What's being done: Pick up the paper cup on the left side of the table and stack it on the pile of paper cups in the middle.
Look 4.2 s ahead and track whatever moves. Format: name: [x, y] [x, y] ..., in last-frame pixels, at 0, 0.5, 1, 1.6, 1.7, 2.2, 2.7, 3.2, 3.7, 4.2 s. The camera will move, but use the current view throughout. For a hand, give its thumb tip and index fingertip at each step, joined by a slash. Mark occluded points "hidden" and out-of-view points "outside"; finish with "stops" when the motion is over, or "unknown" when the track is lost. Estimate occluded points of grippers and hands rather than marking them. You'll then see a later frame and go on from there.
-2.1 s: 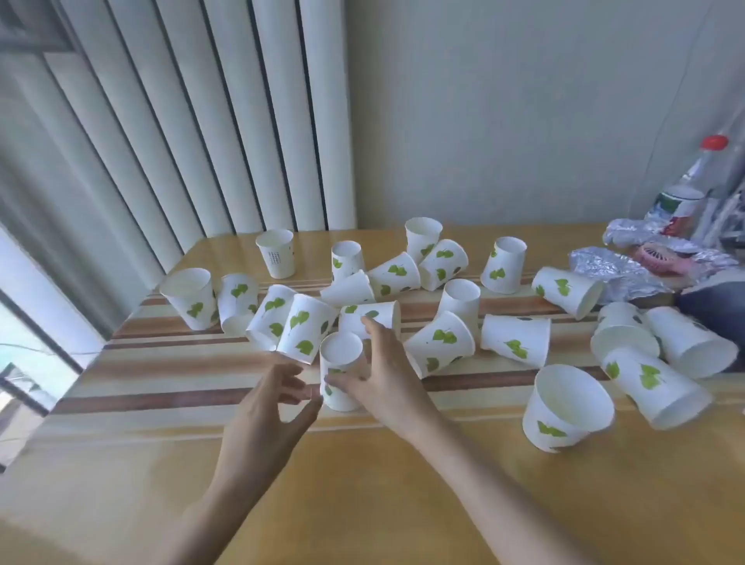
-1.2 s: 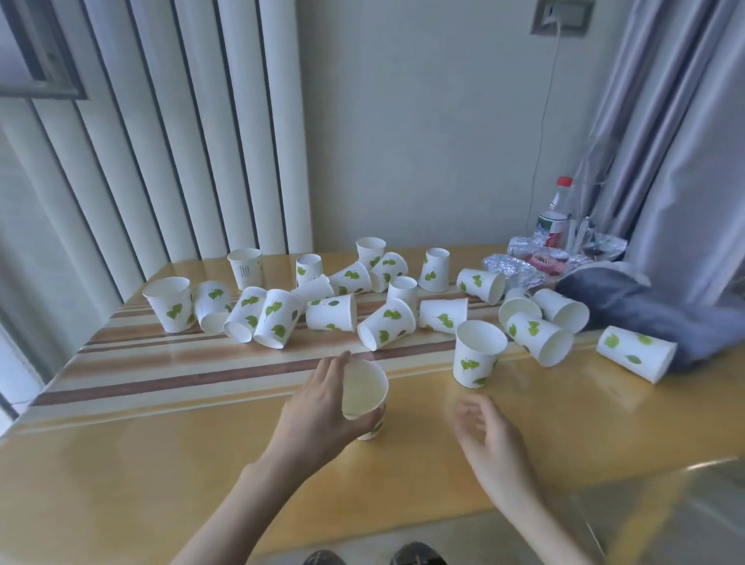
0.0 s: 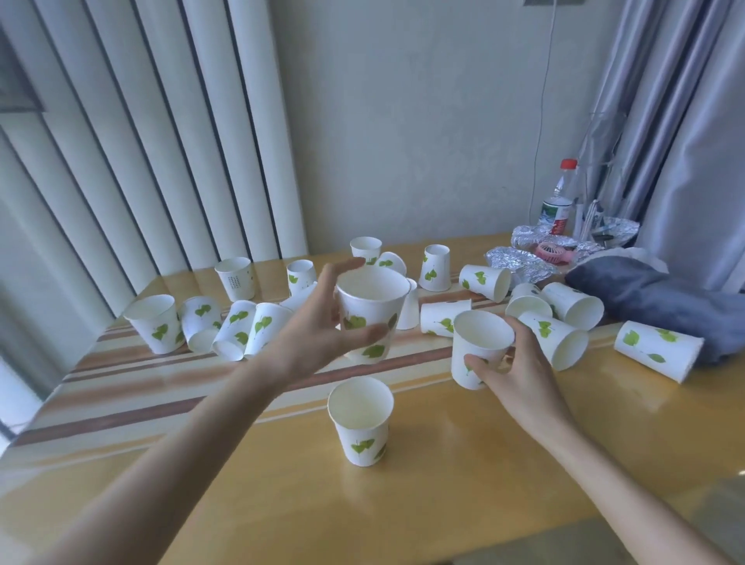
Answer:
white paper cup with green leaves: [371, 312] [369, 412] hidden hidden hidden hidden hidden hidden hidden hidden
white paper cup with green leaves: [480, 348] [435, 327] [363, 392] [363, 403] [363, 403] [363, 403] [363, 403] hidden hidden hidden
white paper cup with green leaves: [327, 323] [327, 323] [327, 323] [327, 323] [332, 323] [336, 287] [364, 346] [364, 391] hidden hidden
white paper cup: [407, 305] [407, 305] [407, 305] [407, 305] [407, 305] [396, 309] [407, 290] [408, 310] [360, 383] [370, 398]
left hand: [390, 329]/[368, 261] [388, 435]/[358, 363] [362, 456]/[320, 382] [324, 337]/[314, 298] [339, 335]/[331, 289] [349, 295]/[320, 245] [374, 356]/[352, 299] [377, 424]/[355, 354] [331, 444]/[315, 391] [282, 324]/[264, 310]
right hand: [467, 356]/[492, 315] [421, 343]/[453, 285] [354, 411]/[372, 348] [403, 312]/[408, 292] [404, 300]/[409, 280] [384, 302]/[389, 287] [407, 280]/[427, 282] [400, 329]/[426, 261] [355, 389]/[353, 355] [443, 326]/[449, 291]

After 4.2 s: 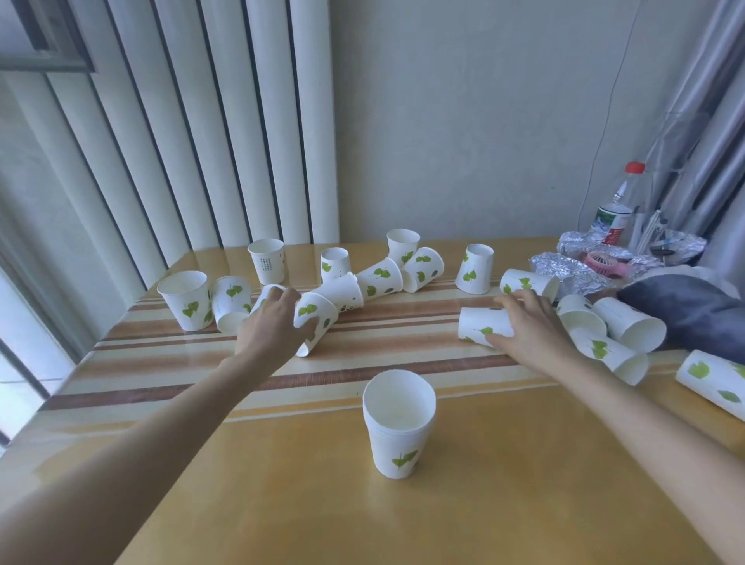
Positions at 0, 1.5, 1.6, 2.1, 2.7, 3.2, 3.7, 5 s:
white paper cup with green leaves: [312, 320] [401, 415] [401, 415] hidden hidden hidden hidden hidden
white paper cup with green leaves: [487, 326] [414, 342] [403, 364] [393, 387] [402, 393] [402, 393] [402, 393] hidden
white paper cup with green leaves: [265, 299] [265, 299] [265, 299] [265, 299] [278, 314] [289, 302] [404, 321] hidden
white paper cup with small print: [340, 294] [340, 294] [340, 294] [340, 294] [340, 294] [350, 296] [472, 288] [398, 381]
left hand: [316, 315]/[297, 298] [406, 462]/[380, 365] [391, 470]/[367, 379] [330, 434]/[325, 391] [292, 299]/[270, 281] [304, 296]/[268, 266] [416, 320]/[390, 263] [345, 448]/[333, 387]
right hand: [486, 335]/[495, 297] [397, 329]/[407, 276] [374, 360]/[388, 298] [368, 403]/[372, 353] [358, 279]/[367, 295] [355, 277]/[358, 289] [470, 269]/[487, 251] [387, 396]/[382, 345]

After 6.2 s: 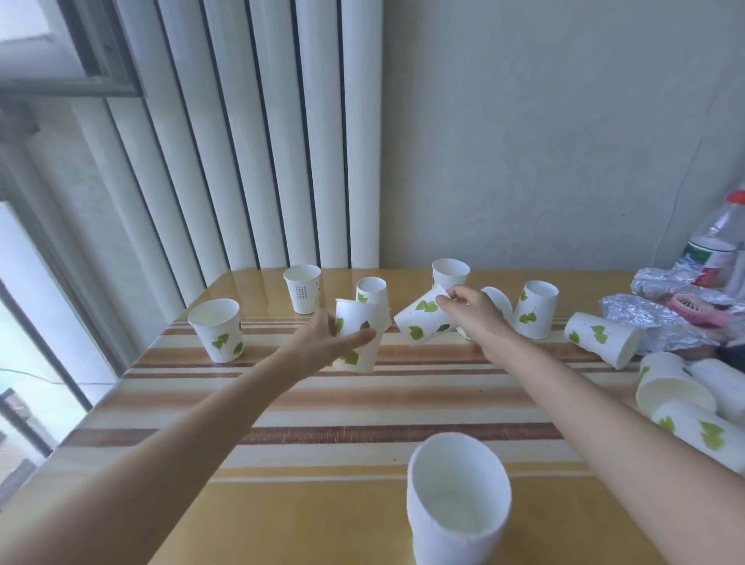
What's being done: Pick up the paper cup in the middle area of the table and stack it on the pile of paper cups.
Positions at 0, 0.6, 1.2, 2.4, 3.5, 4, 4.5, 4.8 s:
white paper cup with green leaves: [357, 335] [481, 489] [475, 535] hidden hidden hidden hidden hidden
white paper cup with green leaves: [424, 316] [527, 382] [468, 442] [458, 458] [458, 458] hidden hidden hidden
white paper cup with green leaves: [494, 306] [494, 306] [494, 306] [494, 325] [489, 357] [464, 473] hidden hidden
white paper cup with green leaves: [372, 296] [372, 296] [372, 296] [372, 296] [373, 344] [365, 323] [467, 402] [457, 432]
left hand: [375, 331]/[352, 329] [495, 500]/[451, 388] [400, 558]/[398, 456] [387, 303]/[345, 279] [385, 345]/[373, 343] [365, 343]/[386, 333] [501, 490]/[464, 407] outside/[470, 395]
right hand: [437, 297]/[446, 311] [543, 362]/[546, 375] [483, 464]/[437, 414] [496, 300]/[536, 325] [490, 344]/[500, 260] [469, 482]/[457, 398] [572, 454]/[566, 395] [568, 450]/[566, 394]

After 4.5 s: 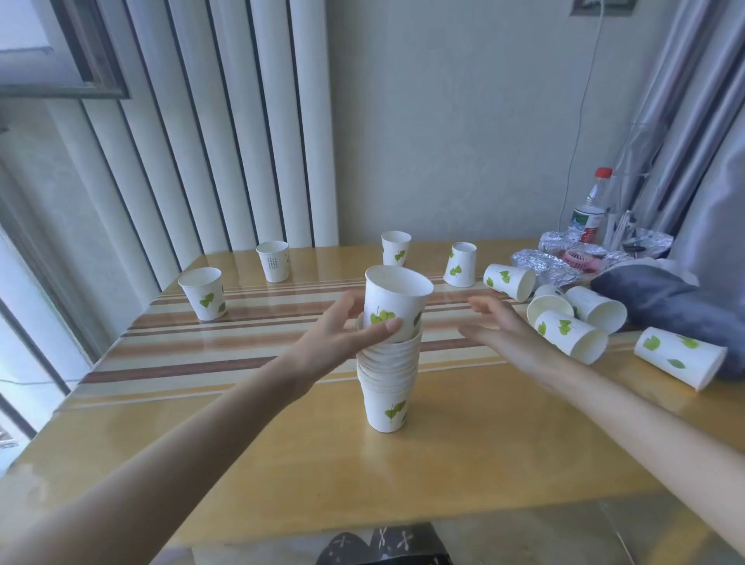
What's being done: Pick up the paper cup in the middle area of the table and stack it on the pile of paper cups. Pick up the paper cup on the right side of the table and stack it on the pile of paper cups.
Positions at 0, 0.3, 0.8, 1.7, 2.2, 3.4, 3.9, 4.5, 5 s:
white paper cup with green leaves: [395, 304] [388, 323] [383, 342] [383, 342] [383, 342] hidden hidden hidden hidden
white paper cup with green leaves: [396, 248] [396, 248] [396, 248] [395, 247] [391, 225] hidden hidden hidden hidden
white paper cup with green leaves: [461, 264] [461, 264] [461, 264] [457, 263] [460, 250] [383, 290] [393, 317] [384, 323] [384, 323]
white paper cup with green leaves: [570, 335] [570, 335] [570, 335] [570, 335] [570, 335] [570, 335] [570, 335] [564, 330] [479, 298]
left hand: [401, 322]/[387, 296] [407, 358]/[389, 286] [376, 265]/[374, 253] [405, 248]/[379, 238] [398, 220]/[386, 216] [380, 328]/[375, 284] [393, 330]/[392, 296] [449, 249]/[450, 252] [467, 307]/[477, 265]
right hand: [456, 322]/[458, 294] [457, 325]/[461, 297] [461, 275]/[468, 258] [454, 258]/[467, 243] [472, 238]/[490, 248] [383, 329]/[384, 287] [450, 345]/[444, 295] [550, 339]/[589, 326] [480, 284]/[508, 269]

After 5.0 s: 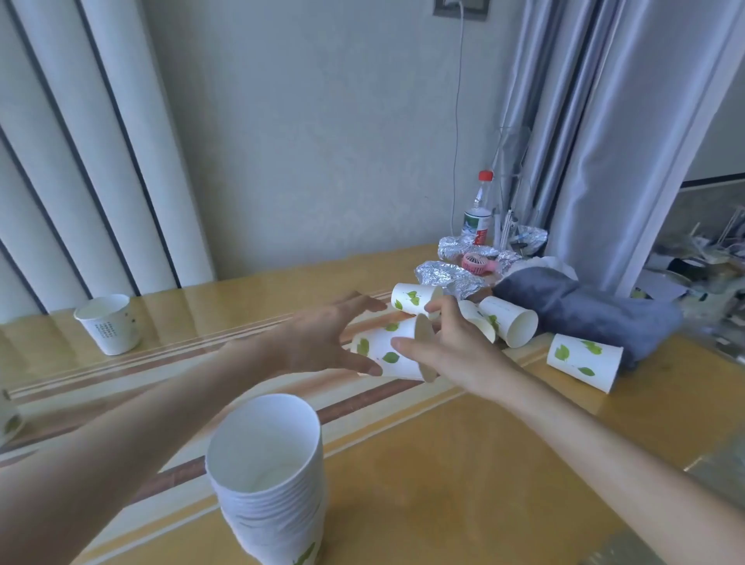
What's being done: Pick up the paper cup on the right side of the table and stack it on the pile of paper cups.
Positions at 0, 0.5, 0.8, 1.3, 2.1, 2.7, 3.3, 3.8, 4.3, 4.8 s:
white paper cup with green leaves: [393, 348] [334, 325] [292, 328] [237, 396] [259, 475] hidden hidden hidden hidden hidden
white paper cup with green leaves: [475, 320] [475, 320] [461, 334] [406, 310] [271, 362] [267, 422] stops
white paper cup with green leaves: [414, 299] [414, 299] [414, 299] [414, 299] [414, 299] [414, 299] [414, 299] [423, 300] [423, 308] [386, 266]
white paper cup with green leaves: [508, 320] [508, 320] [508, 320] [508, 320] [508, 320] [508, 320] [508, 320] [511, 309] [487, 311] [456, 280]
left hand: [382, 366]/[386, 306] [351, 353]/[336, 320] [314, 349]/[300, 316] [266, 403]/[276, 331] [237, 521]/[198, 345] [243, 466]/[248, 394] [352, 304]/[351, 283] [427, 311]/[437, 273] [418, 316]/[428, 281] [395, 268]/[376, 236]
right hand: [393, 336]/[420, 305] [507, 339]/[450, 312] [487, 330]/[445, 311] [443, 299]/[421, 283] [310, 307]/[278, 310] [251, 418]/[245, 381] [435, 347]/[427, 346] [508, 319]/[530, 297] [481, 319]/[510, 298] [439, 281]/[470, 248]

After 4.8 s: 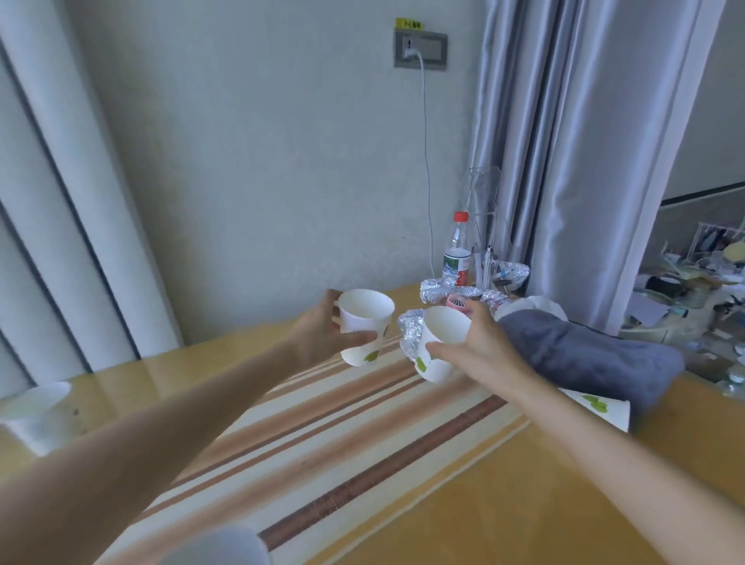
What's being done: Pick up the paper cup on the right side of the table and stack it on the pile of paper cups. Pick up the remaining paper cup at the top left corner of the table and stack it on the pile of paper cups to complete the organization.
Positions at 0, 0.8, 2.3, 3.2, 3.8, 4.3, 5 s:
white paper cup with green leaves: outside outside [278, 490] [279, 483] stops
white paper cup with green leaves: [364, 326] [191, 548] hidden hidden hidden hidden hidden
white paper cup with green leaves: [441, 343] [324, 396] [253, 373] [253, 374] [253, 374] [253, 374] hidden
white paper cup with green leaves: [598, 410] [598, 410] [598, 410] [577, 421] outside [256, 333] [244, 392]
left hand: [373, 334]/[350, 297] outside/[141, 532] [297, 481]/[255, 417] [392, 548]/[395, 546] outside/[323, 541] outside/[138, 564] outside
right hand: [423, 346]/[453, 304] [295, 374]/[339, 283] [246, 371]/[269, 342] [586, 436]/[584, 392] outside/[356, 440] [247, 282]/[287, 246] [52, 430]/[78, 352]

